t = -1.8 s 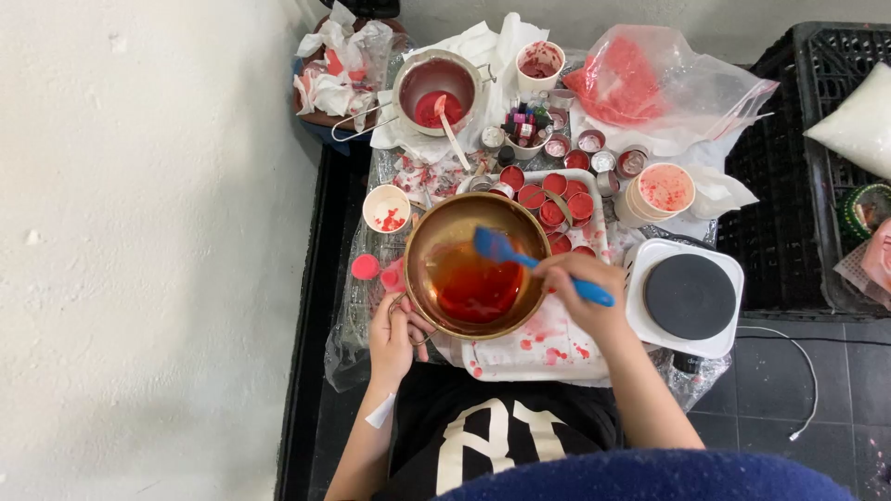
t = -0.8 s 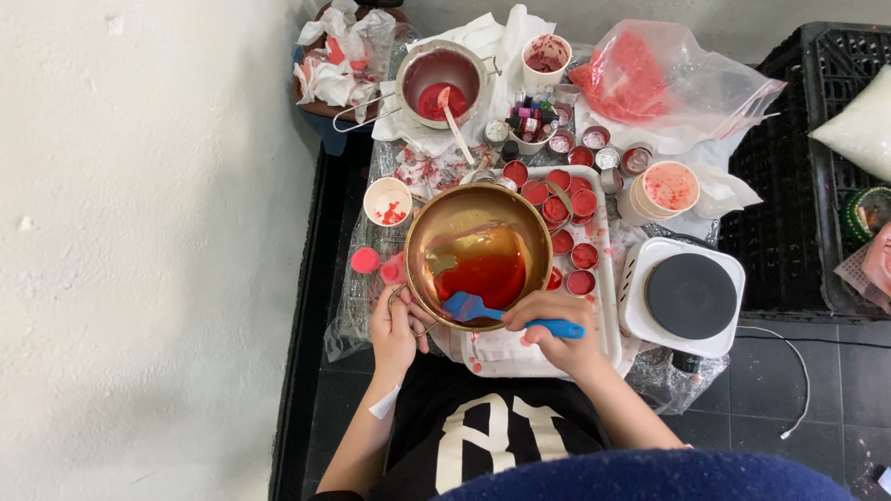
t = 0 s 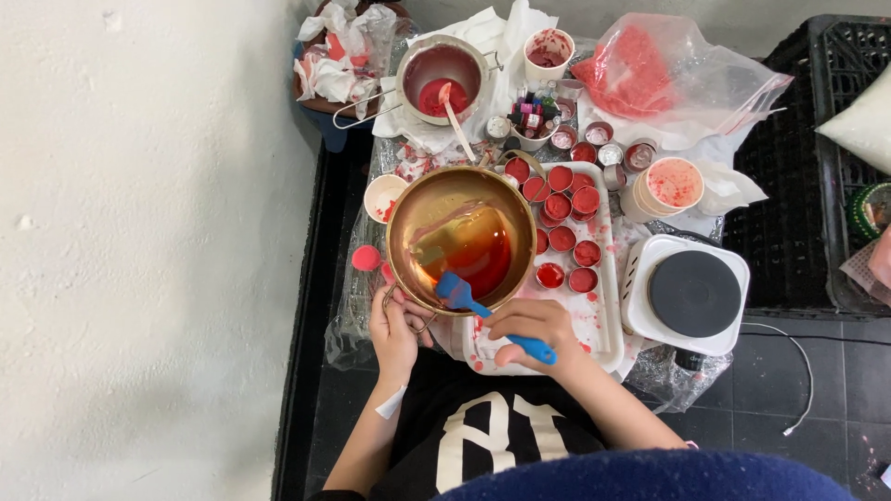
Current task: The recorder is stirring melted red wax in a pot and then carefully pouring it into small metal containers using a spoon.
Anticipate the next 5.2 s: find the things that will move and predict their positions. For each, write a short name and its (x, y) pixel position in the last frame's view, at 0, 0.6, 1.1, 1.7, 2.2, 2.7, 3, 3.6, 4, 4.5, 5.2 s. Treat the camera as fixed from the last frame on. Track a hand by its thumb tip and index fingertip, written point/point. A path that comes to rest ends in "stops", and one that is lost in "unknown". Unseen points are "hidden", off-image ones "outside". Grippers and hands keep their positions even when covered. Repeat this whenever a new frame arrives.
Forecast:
gold metal pot: (461, 241) (468, 238) (467, 240) (466, 241) (465, 237) (451, 220) (450, 219) (449, 224) (451, 224) (459, 234) (472, 237)
blue silicone spatula: (493, 319) (491, 294) (552, 287) (559, 293) (571, 272) (563, 266) (559, 267) (547, 264) (541, 276) (545, 271) (528, 287)
left hand: (393, 298)/(408, 288) (398, 299)/(414, 294) (390, 297)/(405, 295) (390, 294)/(406, 294) (388, 292)/(404, 291) (375, 278)/(392, 275) (376, 277)/(394, 273) (379, 280)/(395, 279) (381, 281)/(397, 279) (384, 287)/(400, 288) (397, 289)/(413, 288)
right hand: (497, 366)/(496, 335) (515, 307)/(493, 307) (563, 303)/(569, 290) (571, 291)/(578, 294) (588, 265)/(584, 276) (571, 262)/(572, 268) (568, 267)/(569, 275) (549, 274)/(550, 275) (544, 283)/(544, 282) (548, 276)/(549, 277) (526, 295)/(530, 296)

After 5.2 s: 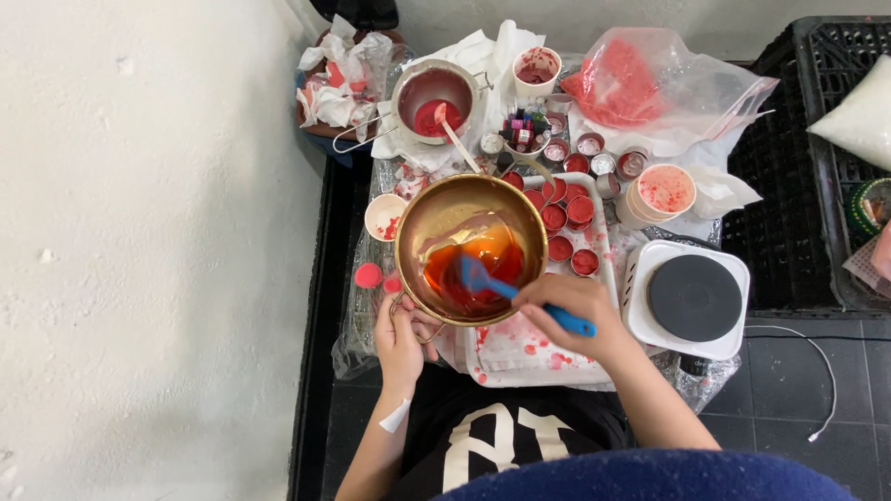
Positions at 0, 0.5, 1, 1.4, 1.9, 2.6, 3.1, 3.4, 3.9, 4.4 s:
blue silicone spatula: (525, 298) (533, 306) (543, 312) (539, 277) (534, 288) (556, 303) (571, 272) (573, 265) (547, 269) (523, 282)
right hand: (523, 306)/(527, 307) (536, 305)/(532, 305) (550, 301)/(543, 313) (551, 277)/(544, 277) (540, 289)/(543, 294) (565, 290)/(555, 303) (581, 282)/(579, 280) (575, 271)/(582, 269) (541, 282)/(560, 279) (523, 298)/(532, 300)

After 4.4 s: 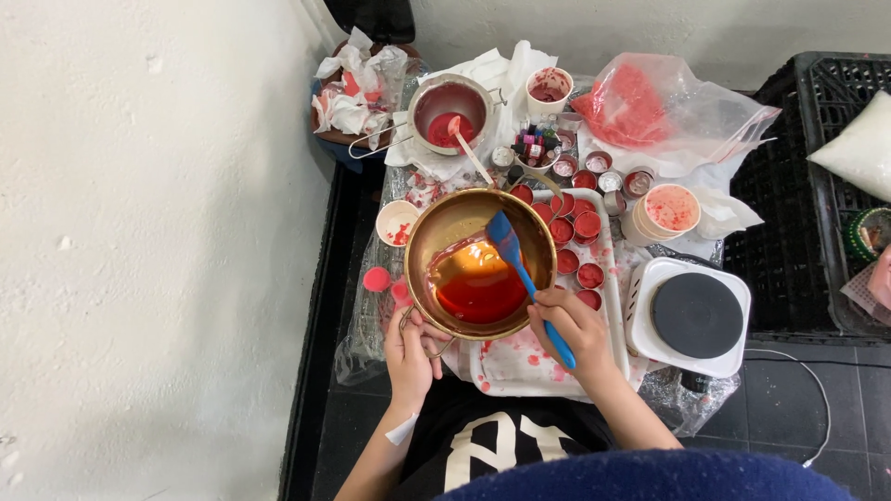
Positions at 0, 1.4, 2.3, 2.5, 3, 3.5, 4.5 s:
gold metal pot: (480, 264) (489, 314) stops
blue silicone spatula: (532, 289) (548, 335) (517, 352) (544, 324) (506, 348) (566, 286) (522, 241)
left hand: (409, 319)/(425, 320) (420, 353)/(428, 320) (415, 352)/(421, 312) (418, 347)/(423, 309) (435, 344)/(435, 325) (431, 342)/(419, 300) (423, 332)/(421, 289)
right hand: (532, 305)/(541, 308) (554, 348)/(561, 353) (524, 364)/(531, 365) (547, 338)/(555, 338) (517, 377)/(511, 364) (575, 285)/(575, 278) (532, 228)/(531, 230)

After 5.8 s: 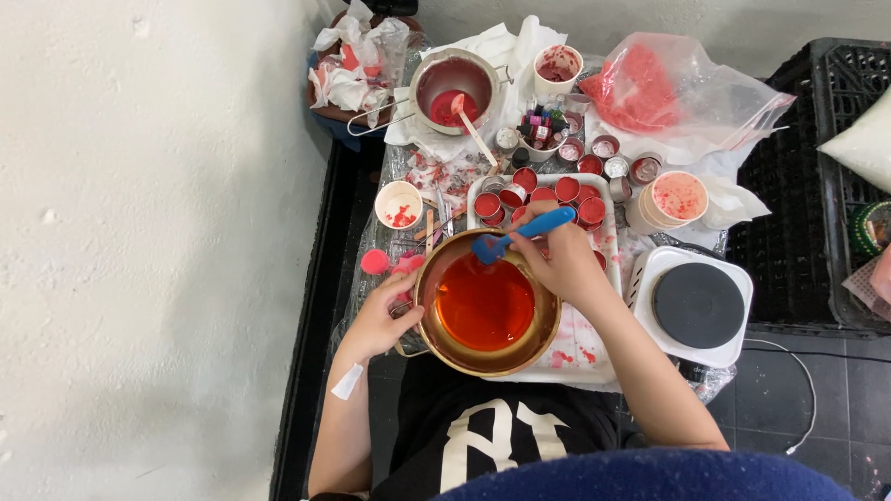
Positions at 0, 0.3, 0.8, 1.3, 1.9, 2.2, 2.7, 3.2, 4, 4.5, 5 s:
blue silicone spatula: (522, 232) (509, 230) (470, 264) (542, 247) (485, 250) (527, 257) (560, 266) (567, 269) (568, 315) (546, 329) (534, 310)
left hand: (424, 311)/(430, 269) (424, 309)/(429, 266) (426, 308)/(428, 268) (427, 312)/(430, 270) (426, 312)/(433, 268) (421, 313)/(421, 271) (429, 306)/(418, 299) (425, 310)/(414, 297) (422, 307)/(413, 303) stops
right hand: (516, 240)/(527, 219) (503, 233)/(515, 213) (469, 267)/(472, 248) (531, 249)/(545, 238) (480, 253)/(487, 239) (519, 265)/(523, 252) (555, 265)/(558, 260) (570, 268)/(571, 261) (581, 304)/(579, 322) (548, 321)/(538, 331) (536, 306)/(526, 315)

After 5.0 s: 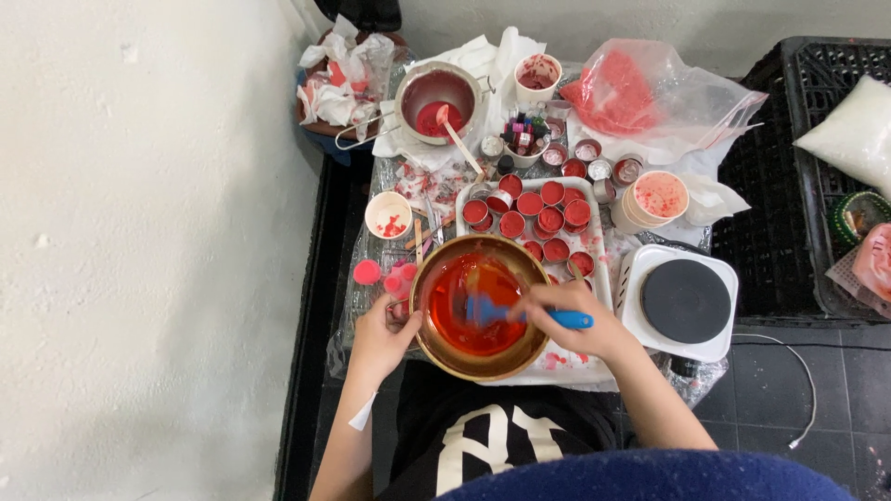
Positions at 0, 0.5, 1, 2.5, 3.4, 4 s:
blue silicone spatula: (528, 315) (587, 303) (605, 315) (573, 250) (615, 274) (518, 221)
right hand: (529, 311)/(520, 320) (606, 293)/(596, 310) (619, 309)/(600, 313) (619, 231)/(592, 242) (637, 276)/(647, 266) (516, 236)/(519, 232)

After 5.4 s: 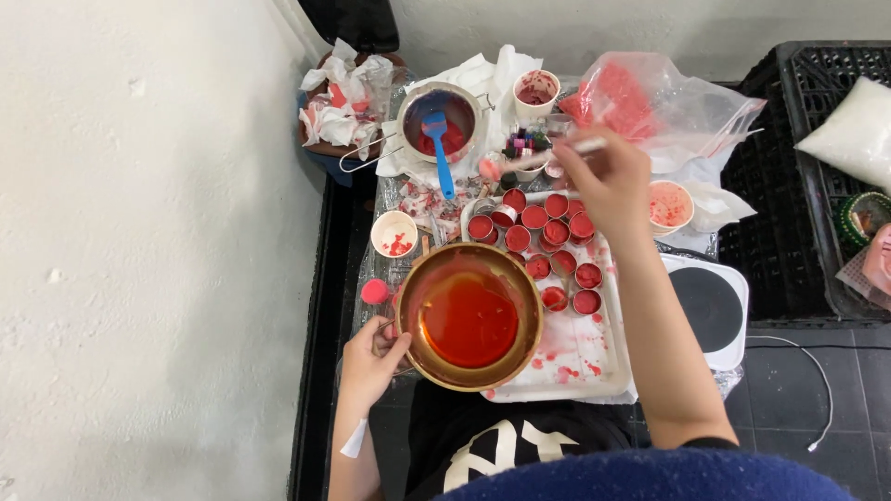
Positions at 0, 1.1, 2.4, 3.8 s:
gold metal pot: (469, 316) (454, 253) (541, 242) (557, 238)
long white spoon: (540, 157) (534, 280) (665, 303) (702, 324)
left hand: (407, 335)/(399, 335) (386, 298)/(392, 302) (468, 281)/(464, 289) (482, 272)/(475, 280)
right hand: (559, 151)/(562, 145) (575, 271)/(565, 273) (740, 312)/(715, 310) (768, 341)/(742, 335)

